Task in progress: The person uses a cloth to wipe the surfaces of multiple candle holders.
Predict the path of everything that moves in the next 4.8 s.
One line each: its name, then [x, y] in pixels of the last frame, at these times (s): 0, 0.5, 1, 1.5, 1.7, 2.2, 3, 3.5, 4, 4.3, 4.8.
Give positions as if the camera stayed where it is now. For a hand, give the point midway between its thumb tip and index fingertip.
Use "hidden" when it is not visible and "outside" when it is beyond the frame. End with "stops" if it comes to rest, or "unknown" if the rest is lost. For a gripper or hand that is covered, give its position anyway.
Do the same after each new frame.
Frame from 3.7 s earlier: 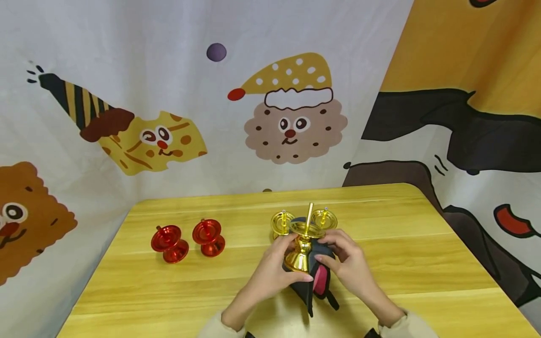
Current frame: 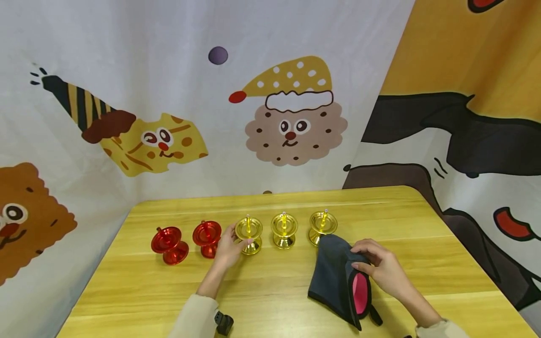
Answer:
dark gray and pink cloth mitt: [340, 280] [339, 280] [340, 280] [339, 281] [339, 281] [339, 281] [312, 273] [313, 286] [315, 286] [314, 287] [311, 281]
red candle holder: [208, 238] [208, 238] [208, 238] [208, 238] [209, 238] [210, 240] [278, 260] [283, 264] [285, 263] [284, 266] [286, 262]
left hand: [246, 232] [241, 230] [215, 222] [203, 233] [203, 234] [206, 237] [280, 254] [295, 260] [299, 260] stops
right hand: [354, 260] [352, 261] [353, 262] [353, 263] [353, 263] [352, 263] [322, 254] [304, 259] [302, 262] [301, 267] [302, 261]

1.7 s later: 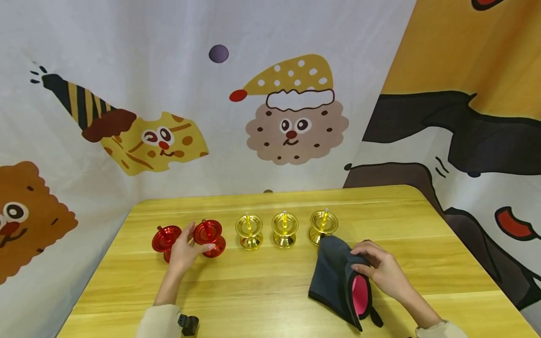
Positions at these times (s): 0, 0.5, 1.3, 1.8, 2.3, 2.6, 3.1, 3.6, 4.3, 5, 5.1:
dark gray and pink cloth mitt: [340, 281] [340, 281] [313, 273] [313, 285] [316, 286] [315, 286] [312, 280] [313, 285] [312, 264] [309, 277] [309, 277]
red candle holder: [210, 238] [210, 239] [278, 259] [284, 264] [286, 263] [285, 266] [287, 261] [288, 262] [286, 262] [287, 273] [287, 273]
left hand: [204, 233] [207, 236] [281, 253] [296, 260] [300, 259] [300, 262] [302, 262] [303, 261] [294, 254] [299, 261] [300, 261]
right hand: [354, 263] [353, 263] [323, 253] [305, 258] [302, 262] [302, 267] [303, 260] [307, 262] [305, 251] [304, 264] [304, 264]

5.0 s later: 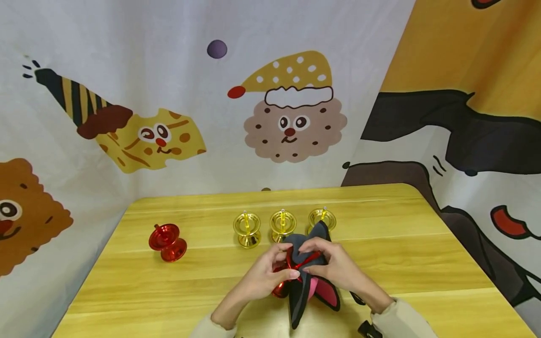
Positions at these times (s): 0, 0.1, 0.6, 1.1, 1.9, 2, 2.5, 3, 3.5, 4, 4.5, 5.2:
dark gray and pink cloth mitt: [308, 275] [308, 275] [309, 275] [320, 259] [314, 272] [314, 275] [309, 273] [307, 281] [313, 274] [308, 277] [311, 273] [312, 273]
red candle holder: [286, 271] [286, 272] [286, 272] [284, 255] [293, 275] [293, 275] [289, 275] [288, 251] [289, 260] [288, 253] [286, 251] [291, 252]
left hand: [298, 259] [298, 260] [299, 260] [286, 250] [300, 265] [300, 264] [298, 263] [292, 248] [294, 254] [295, 254] [288, 249] [295, 252]
right hand: [302, 262] [303, 263] [308, 260] [319, 242] [309, 262] [308, 262] [307, 268] [307, 258] [310, 252] [307, 258] [309, 251] [310, 251]

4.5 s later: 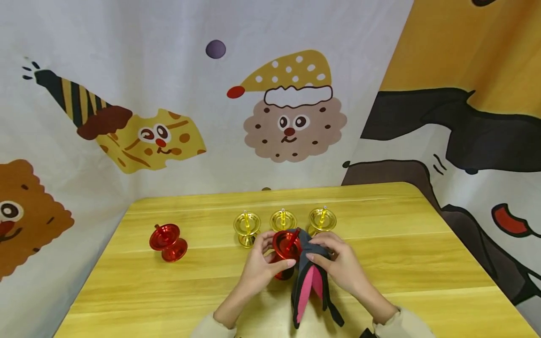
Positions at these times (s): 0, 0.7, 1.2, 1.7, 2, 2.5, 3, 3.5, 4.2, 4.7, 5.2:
dark gray and pink cloth mitt: [311, 272] [312, 272] [315, 270] [316, 262] [313, 267] [314, 270] [316, 267] [315, 277] [309, 255] [301, 268] [302, 266]
red candle holder: [286, 251] [291, 251] [290, 252] [280, 240] [289, 242] [296, 245] [295, 242] [299, 247] [292, 234] [298, 231] [300, 230]
left hand: [288, 248] [295, 251] [295, 252] [274, 229] [285, 234] [296, 256] [301, 253] [297, 258] [297, 243] [296, 239] [298, 237]
right hand: [309, 251] [310, 251] [310, 252] [323, 248] [313, 254] [314, 249] [309, 250] [314, 251] [310, 244] [315, 237] [318, 235]

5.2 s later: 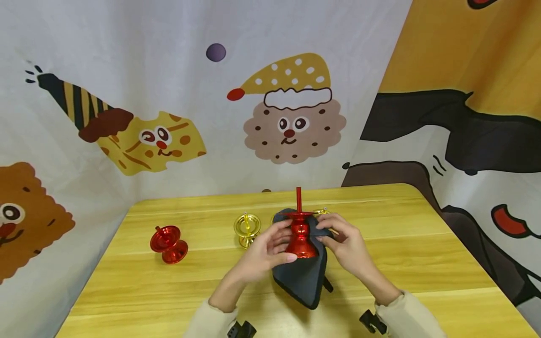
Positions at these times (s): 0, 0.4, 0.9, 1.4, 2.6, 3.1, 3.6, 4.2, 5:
dark gray and pink cloth mitt: [303, 267] [310, 255] [303, 253] [299, 259] [310, 254] [308, 259] [347, 261] [360, 263] [359, 264]
red candle holder: [300, 231] [294, 229] [294, 224] [295, 222] [291, 237] [281, 247] [215, 238] [210, 235] [209, 232]
left hand: [298, 238] [300, 236] [295, 231] [290, 230] [289, 232] [277, 237] [208, 233] [203, 230] [179, 226]
right hand: [318, 235] [312, 237] [311, 233] [312, 233] [309, 242] [315, 253] [361, 250] [375, 251] [375, 250]

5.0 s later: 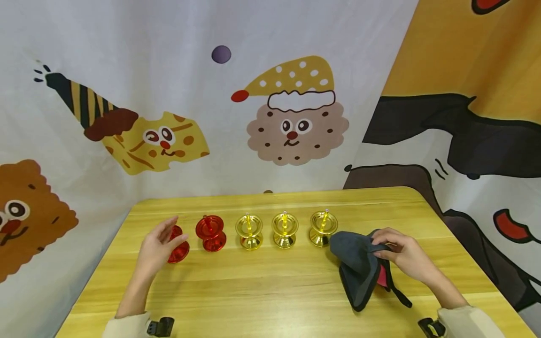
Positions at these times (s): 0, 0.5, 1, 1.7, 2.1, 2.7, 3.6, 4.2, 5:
dark gray and pink cloth mitt: [361, 266] [363, 267] [362, 268] [352, 264] [315, 263] [307, 276] [307, 277] [306, 271] [313, 267]
red candle holder: [174, 244] [174, 244] [170, 243] [206, 250] [266, 261] [280, 264] [282, 263] [281, 266] [281, 258]
left hand: [182, 226] [155, 235] [164, 240] [206, 246] [269, 256] [291, 259] [294, 263] [290, 255] [289, 252]
right hand: [377, 252] [378, 254] [377, 255] [366, 249] [329, 245] [295, 259] [302, 262] [303, 257] [320, 248]

